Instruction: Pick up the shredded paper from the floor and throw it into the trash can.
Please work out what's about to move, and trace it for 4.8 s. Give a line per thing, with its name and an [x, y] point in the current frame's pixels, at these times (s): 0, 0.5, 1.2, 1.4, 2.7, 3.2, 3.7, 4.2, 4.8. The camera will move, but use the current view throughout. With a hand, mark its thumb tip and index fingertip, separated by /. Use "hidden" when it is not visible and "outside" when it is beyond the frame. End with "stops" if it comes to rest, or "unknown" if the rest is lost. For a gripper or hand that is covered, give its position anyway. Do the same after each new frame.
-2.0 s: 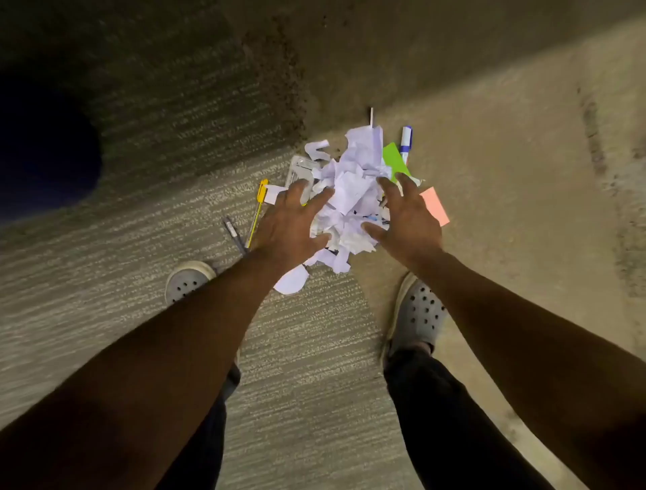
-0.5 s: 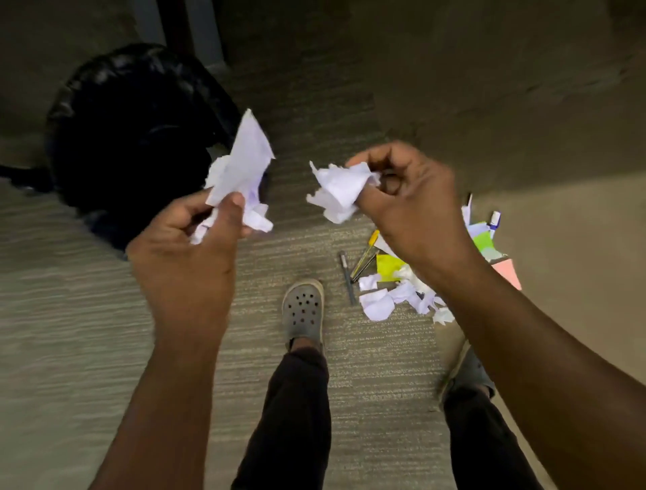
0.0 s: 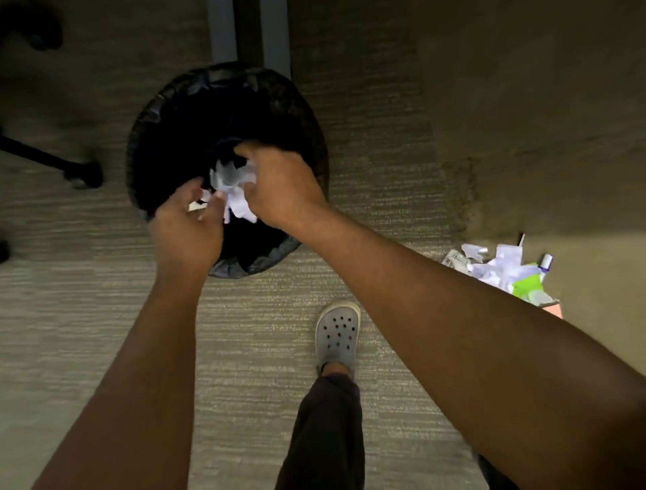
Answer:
bunch of white paper scraps: [417, 338] [417, 338] [417, 338] [421, 334] [398, 240] [162, 159] hidden hidden hidden
bunch of white paper scraps: hidden [461, 320] [461, 320] [461, 320] [461, 251] [228, 151] hidden hidden hidden
left hand: [215, 188]/[202, 178] [262, 230]/[266, 207] [420, 359]/[422, 321] [428, 358]/[418, 317] [409, 254]/[403, 259] [174, 170]/[161, 180] [216, 222]/[198, 192] [284, 255]/[271, 235] [444, 324]/[439, 295]
right hand: [248, 185]/[236, 149] [336, 223]/[338, 201] [463, 362]/[479, 332] [444, 340]/[471, 307] [457, 257]/[459, 253] [252, 175]/[243, 166] [245, 225]/[238, 168] [317, 255]/[327, 220] [479, 341]/[488, 319]

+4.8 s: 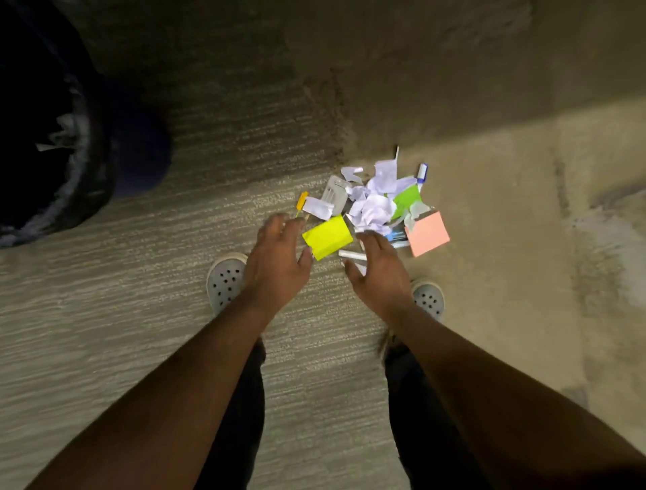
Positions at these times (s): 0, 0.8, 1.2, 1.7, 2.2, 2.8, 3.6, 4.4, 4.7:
bunch of white paper scraps: hidden hidden [358, 192] [326, 179] outside hidden hidden hidden hidden
bunch of white paper scraps: [373, 211] [373, 211] [386, 218] [413, 200] outside hidden hidden hidden hidden
small white paper scrap: hidden hidden hidden hidden [230, 205] [230, 205] hidden [242, 203] outside
crumpled white paper scraps: hidden hidden hidden [357, 196] [357, 196] [357, 196] [357, 196] [348, 186] [96, 74]
left hand: [306, 251]/[300, 223] [347, 202]/[336, 194] [348, 184]/[348, 179] [329, 186]/[326, 188] outside outside [264, 220]/[270, 194] [248, 204]/[249, 190] outside
right hand: [348, 262]/[357, 238] [373, 219]/[365, 199] [382, 224]/[376, 211] [384, 202]/[390, 200] [83, 91]/[68, 64] outside [345, 217]/[350, 180] [345, 194]/[347, 192] [109, 98]/[112, 100]

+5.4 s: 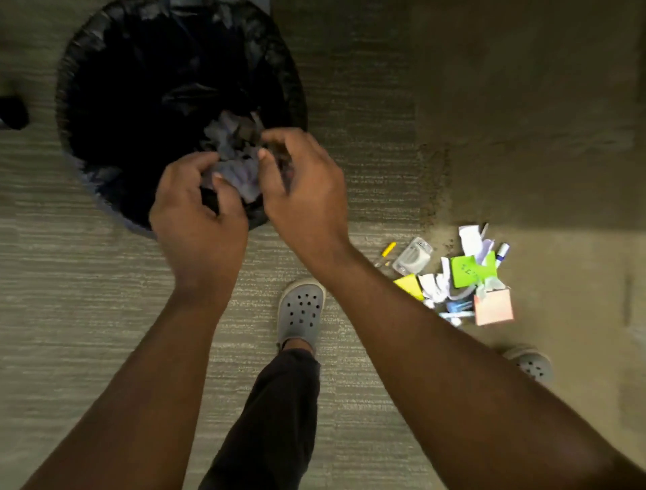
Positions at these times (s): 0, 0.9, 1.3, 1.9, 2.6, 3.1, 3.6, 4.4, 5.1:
white paper strips: [436, 285] [436, 285] [439, 280] [454, 299] [369, 225] [148, 121] hidden hidden hidden
torn white paper pieces: [473, 241] [473, 241] [473, 241] [503, 250] [454, 167] [212, 122] hidden hidden hidden
small white paper scraps: hidden hidden hidden [426, 322] [426, 322] [426, 322] [426, 322] [426, 322] [433, 335]
crumpled white paper bits: hidden [443, 338] [443, 338] [443, 338] [443, 338] [443, 338] [443, 338] [443, 338] [465, 336]
left hand: [215, 169]/[209, 155] [436, 303]/[445, 284] [433, 297]/[438, 287] [449, 302]/[456, 297] [370, 197]/[381, 223] [166, 111]/[151, 125] [291, 203]/[284, 180] [408, 333]/[433, 307] [420, 338]/[419, 327]
right hand: [269, 153]/[270, 139] [469, 300]/[468, 285] [466, 257]/[475, 239] [499, 259]/[494, 253] [444, 179]/[453, 172] [223, 138]/[207, 118] [328, 213]/[332, 182] [448, 341]/[456, 314] [463, 341]/[470, 332]

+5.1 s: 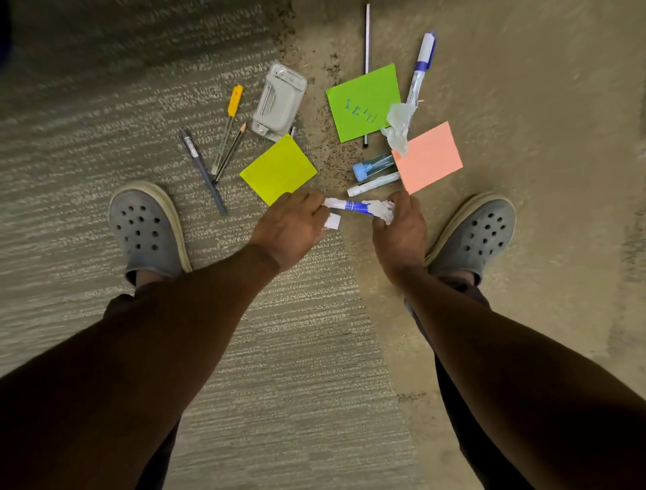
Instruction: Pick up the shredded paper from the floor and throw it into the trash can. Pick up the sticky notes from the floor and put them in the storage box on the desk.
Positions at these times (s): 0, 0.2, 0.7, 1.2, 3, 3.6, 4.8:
small white paper scraps: [331, 220] [337, 234] [360, 238] [346, 204] hidden hidden hidden
crumpled white paper bits: [382, 210] [381, 216] [392, 129] [400, 135] hidden hidden hidden
yellow sticky note: [279, 170] [279, 170] [279, 170] [279, 170] [279, 170] [279, 170] [277, 91]
green sticky note: [363, 103] [363, 103] [363, 103] [363, 103] [363, 103] [348, 100] [290, 139]
pink sticky note: [428, 158] [428, 158] [428, 158] [428, 158] [428, 158] [428, 158] [412, 156]
left hand: [316, 229]/[314, 214] [322, 230]/[330, 217] [343, 236]/[347, 219] [335, 222]/[333, 215] outside [287, 179]/[255, 143] [276, 121]/[273, 116]
right hand: [381, 219]/[389, 202] [383, 223]/[387, 212] [395, 149]/[407, 99] [393, 140]/[406, 130] outside [355, 128]/[373, 73] [424, 173]/[426, 132]

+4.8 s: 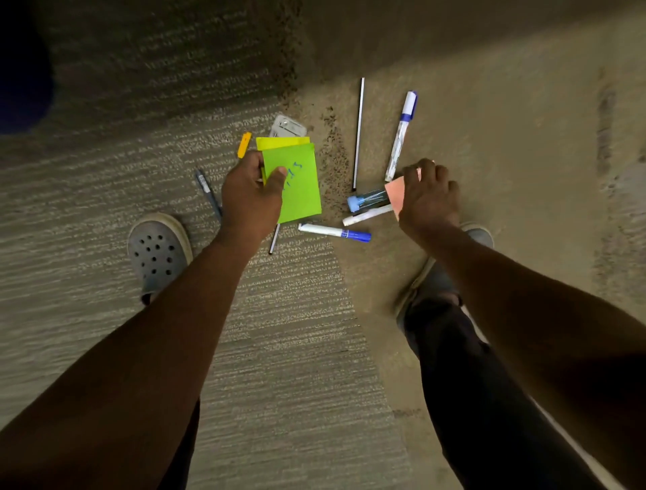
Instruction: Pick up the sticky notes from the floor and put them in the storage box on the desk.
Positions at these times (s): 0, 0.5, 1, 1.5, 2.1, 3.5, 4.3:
yellow sticky note: [282, 143] [224, 133] hidden hidden hidden hidden hidden
green sticky note: [293, 182] [250, 191] hidden hidden hidden hidden hidden
pink sticky note: [399, 193] [389, 220] hidden hidden hidden hidden hidden
left hand: [280, 168]/[278, 162] [223, 172]/[223, 166] unknown
right hand: [410, 207]/[411, 171] [396, 205]/[404, 193] unknown

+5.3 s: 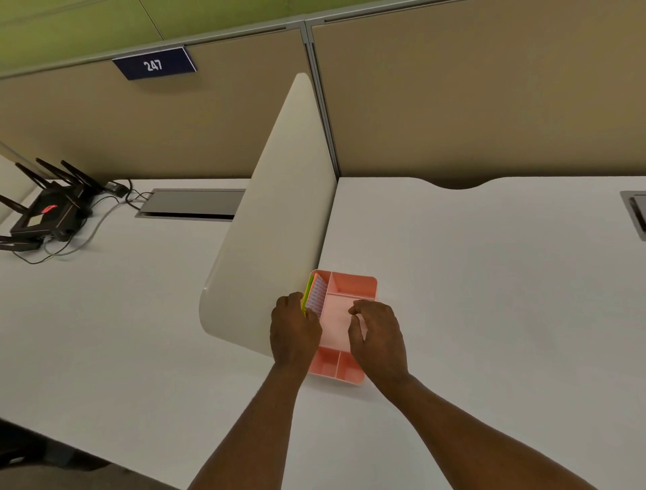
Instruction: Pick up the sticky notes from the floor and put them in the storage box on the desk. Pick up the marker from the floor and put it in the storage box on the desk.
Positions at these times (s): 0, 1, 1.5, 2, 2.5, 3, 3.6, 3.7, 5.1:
left hand: [312, 308]/[299, 294] outside outside outside outside outside outside outside outside
right hand: [353, 319]/[353, 311] outside outside outside outside outside outside outside outside

